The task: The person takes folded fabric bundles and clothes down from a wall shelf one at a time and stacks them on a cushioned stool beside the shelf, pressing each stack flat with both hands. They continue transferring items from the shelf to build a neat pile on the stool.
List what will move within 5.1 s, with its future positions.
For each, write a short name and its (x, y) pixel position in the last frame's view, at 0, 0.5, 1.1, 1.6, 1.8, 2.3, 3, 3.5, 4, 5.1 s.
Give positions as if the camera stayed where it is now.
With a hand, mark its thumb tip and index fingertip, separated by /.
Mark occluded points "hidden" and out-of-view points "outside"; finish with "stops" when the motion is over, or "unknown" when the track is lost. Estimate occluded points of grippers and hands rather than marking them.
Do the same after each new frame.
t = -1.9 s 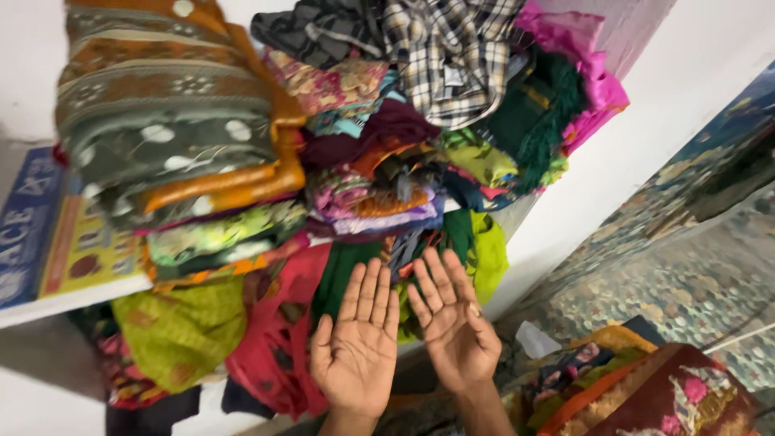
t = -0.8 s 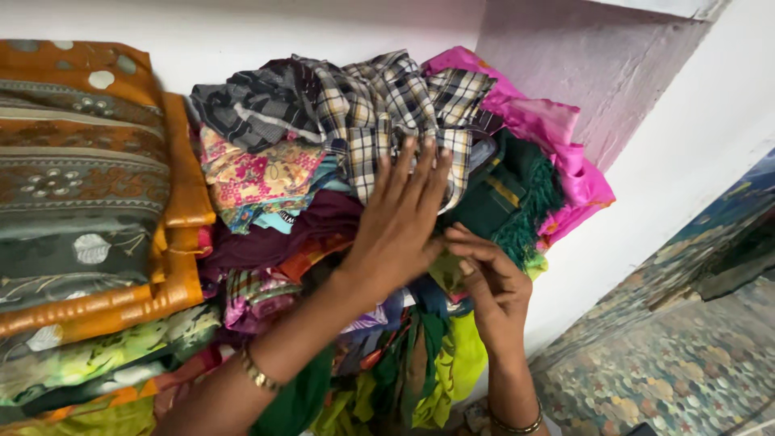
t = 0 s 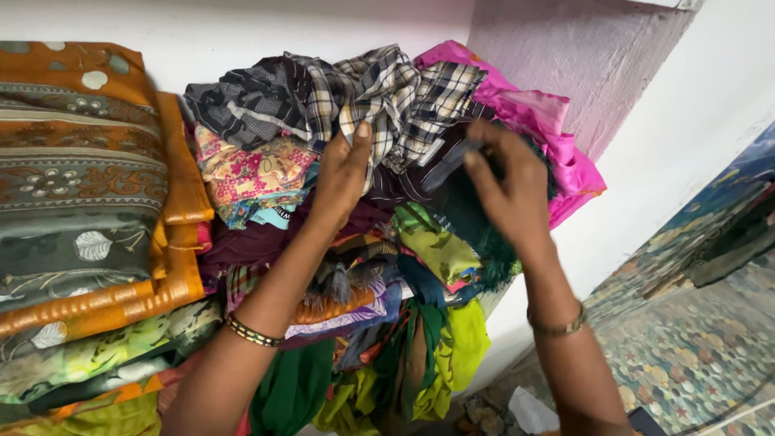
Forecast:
black, white and yellow plaid shirt: (381, 103) (375, 106) (362, 103) (351, 94) (352, 94) (375, 109) (380, 123) (414, 156) (473, 313) hidden
maroon striped shirt: (409, 179) (414, 178) (413, 154) (390, 105) (398, 110) (435, 118) (287, 83) (292, 73) (290, 173) hidden
gray checked garment: (448, 163) (453, 161) (431, 154) hidden hidden hidden hidden hidden hidden hidden
left hand: (365, 126)/(365, 156) (373, 151)/(377, 169) (376, 153)/(383, 169) (384, 156)/(349, 116) (375, 152)/(349, 119) (392, 199)/(401, 145) (438, 239)/(419, 172) (386, 241)/(344, 179) (376, 364)/(323, 275) unknown
right hand: (472, 159)/(478, 137) (427, 92)/(469, 82) (419, 63)/(432, 51) (428, 66)/(412, 71) (446, 69)/(435, 69) (445, 42)/(412, 67) (422, 104)/(439, 62) (501, 129)/(506, 88) (619, 328)/(663, 231) unknown

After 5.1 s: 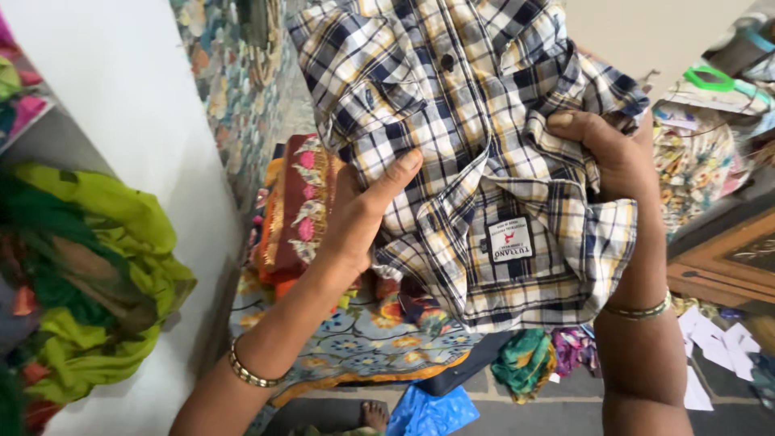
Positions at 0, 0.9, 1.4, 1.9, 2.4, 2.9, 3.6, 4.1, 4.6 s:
black, white and yellow plaid shirt: (466, 163) (401, 189) (355, 178) (333, 172) (282, 148) (286, 124) (308, 215) (310, 200) (324, 209)
maroon striped shirt: (418, 303) (414, 269) (437, 230) (391, 249) (404, 220) (405, 228) (411, 222) stops
gray checked garment: hidden (464, 241) (451, 181) (451, 195) stops
left hand: (410, 167)/(410, 146) (366, 170)/(363, 168) (307, 149)/(314, 138) (281, 148)/(292, 132) (211, 126)/(226, 105) (220, 100)/(231, 82) (277, 196)/(280, 202) (291, 193)/(285, 185) (303, 208)/(283, 194)
right hand: (572, 127)/(573, 81) (459, 160)/(439, 165) (448, 181)/(439, 172) (406, 208)/(416, 181) (379, 225)/(378, 181) (413, 239)/(395, 235) (412, 228)/(400, 224) (343, 190)/(350, 164) (353, 216)/(358, 185)

